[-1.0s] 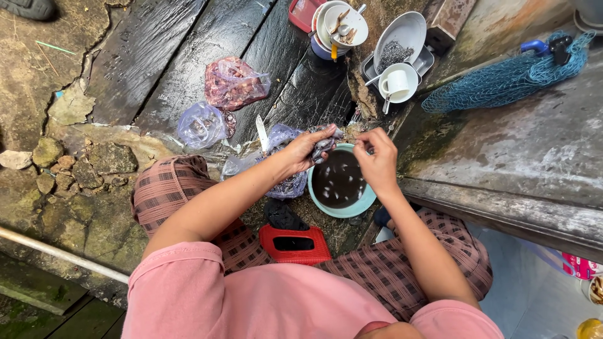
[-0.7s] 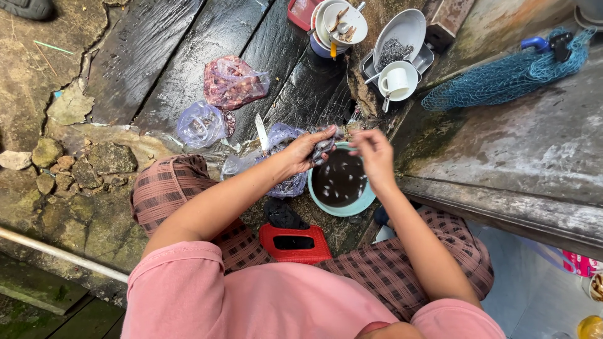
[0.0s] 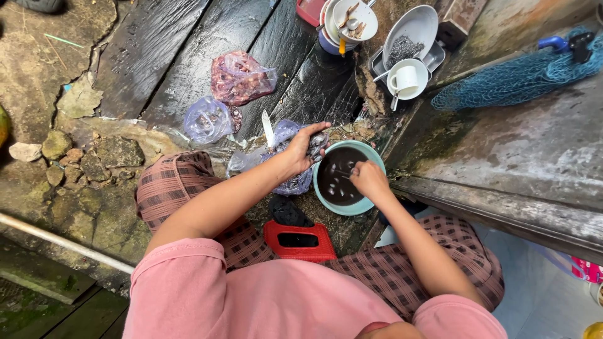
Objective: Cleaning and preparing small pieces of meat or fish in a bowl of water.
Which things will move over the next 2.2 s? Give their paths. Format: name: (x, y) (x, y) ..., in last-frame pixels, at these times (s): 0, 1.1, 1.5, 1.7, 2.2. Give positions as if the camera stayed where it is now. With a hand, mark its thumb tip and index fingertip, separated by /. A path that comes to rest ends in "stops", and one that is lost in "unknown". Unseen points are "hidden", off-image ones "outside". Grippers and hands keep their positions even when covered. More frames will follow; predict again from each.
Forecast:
left hand: (323, 123)/(329, 126) (314, 112)/(335, 123) (312, 109)/(336, 121) (318, 112)/(338, 124) (332, 125)/(337, 133)
right hand: (353, 174)/(358, 174) (361, 110)/(362, 109) (333, 143)/(331, 132) (335, 141)/(337, 135) (360, 125)/(358, 119)

